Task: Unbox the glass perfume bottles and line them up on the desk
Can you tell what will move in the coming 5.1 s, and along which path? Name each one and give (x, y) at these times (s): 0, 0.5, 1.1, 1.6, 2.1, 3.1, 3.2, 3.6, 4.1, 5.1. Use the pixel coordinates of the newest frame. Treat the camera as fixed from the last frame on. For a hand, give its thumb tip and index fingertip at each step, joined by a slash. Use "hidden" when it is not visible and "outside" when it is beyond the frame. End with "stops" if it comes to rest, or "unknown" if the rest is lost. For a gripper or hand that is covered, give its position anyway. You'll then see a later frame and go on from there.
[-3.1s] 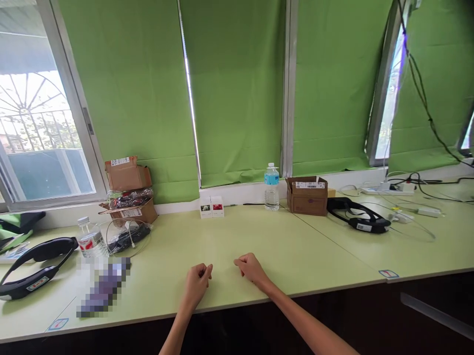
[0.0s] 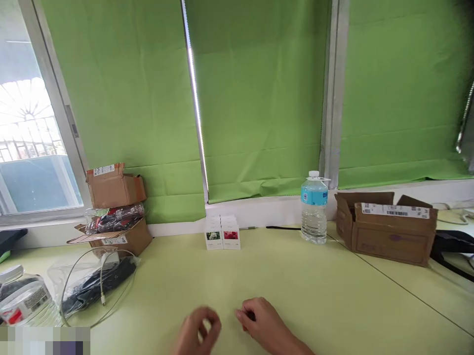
white perfume box with green picture: (213, 239) (213, 239) (215, 237) (222, 283) (225, 296) (226, 291) (226, 290) (225, 292) (219, 291) (215, 295)
left hand: (217, 320)/(216, 319) (214, 247)/(213, 224) (205, 248)/(214, 237) (220, 277)/(223, 265) (230, 308)/(226, 271) (228, 305)/(215, 268) (228, 307)/(215, 267) (230, 305)/(214, 270) (226, 302)/(206, 271) (215, 300)/(216, 276)
right hand: (241, 312)/(250, 332) (243, 317)/(247, 328) (243, 317)/(248, 328) (247, 320)/(237, 304) (243, 324)/(228, 291) (227, 284)/(233, 298) (227, 284)/(237, 296) (233, 290)/(237, 293) (229, 267)/(234, 281) (218, 297)/(212, 289)

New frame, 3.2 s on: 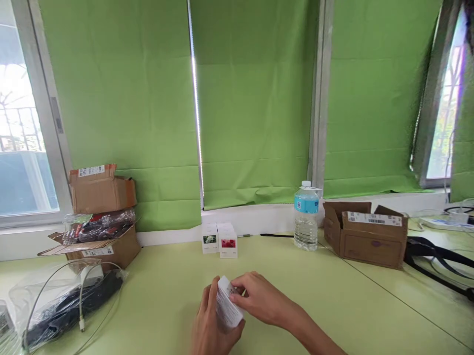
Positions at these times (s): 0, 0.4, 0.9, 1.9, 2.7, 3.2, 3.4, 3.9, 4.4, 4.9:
white perfume box with green picture: (228, 303) (227, 303) (220, 301) (220, 305) (222, 299) (230, 312) (227, 309) (224, 303) (223, 301) (218, 294)
left hand: (233, 321)/(218, 278) (235, 320)/(217, 281) (230, 317)/(206, 283) (221, 316)/(221, 288) (219, 314)/(214, 296) (232, 327)/(226, 300) (218, 327)/(222, 300) (212, 327)/(217, 297) (208, 324)/(216, 293) (203, 314)/(208, 293)
right hand: (235, 296)/(246, 309) (241, 302)/(246, 306) (236, 277)/(241, 292) (227, 312)/(219, 302) (229, 295)/(236, 309) (242, 300)/(239, 302) (232, 301)/(235, 300) (232, 301)/(231, 298) (227, 303)/(228, 300) (235, 286)/(235, 290)

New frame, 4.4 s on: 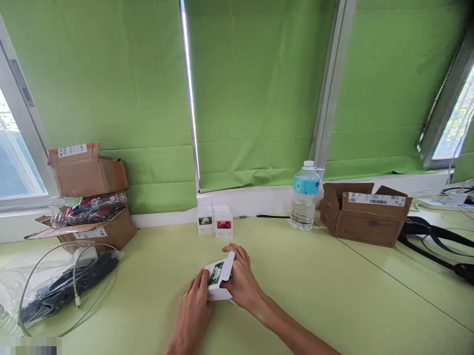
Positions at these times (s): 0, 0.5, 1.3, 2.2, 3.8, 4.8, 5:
white perfume box with green picture: (217, 279) (212, 273) (210, 273) (180, 267) (158, 269) stops
white cardboard insert: hidden (224, 269) (223, 265) (231, 284) (206, 267) stops
round glass perfume bottle: hidden hidden hidden hidden (249, 282) (235, 286) (235, 287)
silver perfume cap: hidden (233, 259) (235, 256) (241, 255) hidden (248, 259) (253, 257)
left hand: (202, 300)/(210, 271) (197, 291)/(203, 272) (202, 285)/(208, 265) (180, 280)/(188, 259) (213, 294)/(224, 278) (230, 295)/(229, 281) (231, 296)/(229, 282)
right hand: (221, 282)/(222, 278) (229, 266)/(228, 270) (232, 262)/(235, 268) (245, 261)/(244, 257) (253, 272)/(254, 272) (247, 266)/(253, 268) (253, 265)/(253, 259)

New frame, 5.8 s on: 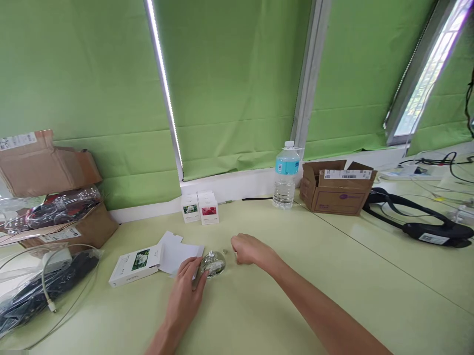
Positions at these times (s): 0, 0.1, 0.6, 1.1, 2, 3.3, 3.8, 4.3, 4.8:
round glass perfume bottle: (211, 265) (211, 265) (210, 265) (196, 252) (249, 218) hidden (241, 205) stops
small metallic spray nozzle: hidden hidden hidden hidden (223, 252) (223, 252) (223, 252) (224, 250) (241, 219)
left hand: (206, 273)/(205, 260) (206, 274)/(205, 260) (205, 273)/(204, 261) (194, 262)/(188, 256) (216, 275)/(218, 287) stops
right hand: (245, 263)/(237, 257) (244, 267)/(237, 259) (221, 272)/(220, 263) (197, 273)/(197, 236) (248, 225)/(253, 210) unknown

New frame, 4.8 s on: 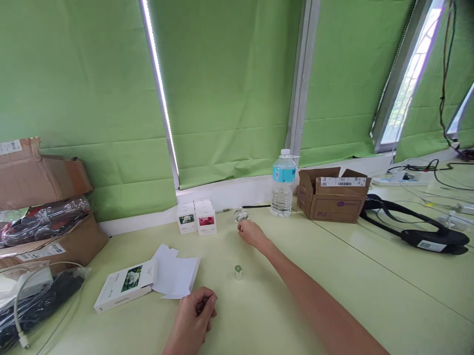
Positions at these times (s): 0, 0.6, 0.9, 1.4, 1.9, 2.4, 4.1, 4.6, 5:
white cardboard insert: (176, 273) (176, 273) (176, 273) (176, 273) (176, 273) (176, 273) (181, 264) (181, 247) (159, 261)
silver perfume cap: (238, 271) (238, 271) (238, 271) (237, 238) (248, 226) (247, 223) (242, 222) stops
left hand: (219, 295)/(217, 309) (219, 295)/(218, 309) (219, 297)/(218, 308) (219, 297)/(218, 309) (219, 299)/(217, 308) (219, 297)/(218, 306) (197, 286)/(200, 301) (201, 287)/(188, 258) (164, 281)/(179, 260)
right hand: (237, 233)/(239, 231) (251, 223)/(247, 223) (246, 253)/(241, 245) (238, 248)/(236, 246) (246, 230)/(247, 226) (248, 226)/(248, 224) (207, 257)/(211, 264) (205, 235)/(202, 232) (199, 238)/(195, 234)

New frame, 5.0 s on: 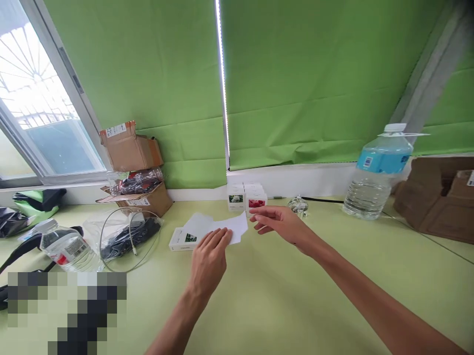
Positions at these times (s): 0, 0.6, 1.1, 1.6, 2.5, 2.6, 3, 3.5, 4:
white perfume box with green picture: (184, 239) (184, 239) (184, 239) (184, 239) (204, 217) (192, 202) (177, 201) (176, 196) (176, 195)
white cardboard insert: (216, 228) (152, 238) (154, 245) stops
left hand: (221, 244)/(234, 232) (156, 259)/(167, 246) (156, 265)/(172, 255) (151, 280)/(156, 263) (205, 223)/(201, 215) (198, 214)/(193, 209) (180, 213)/(175, 212) (179, 207)/(175, 207) (180, 205)/(177, 207)
right hand: (256, 217)/(250, 213) (256, 254)/(255, 262) (262, 257)/(261, 263) (262, 261)/(263, 266) (251, 252)/(256, 258) (251, 249)/(256, 257) (249, 248)/(256, 257) stops

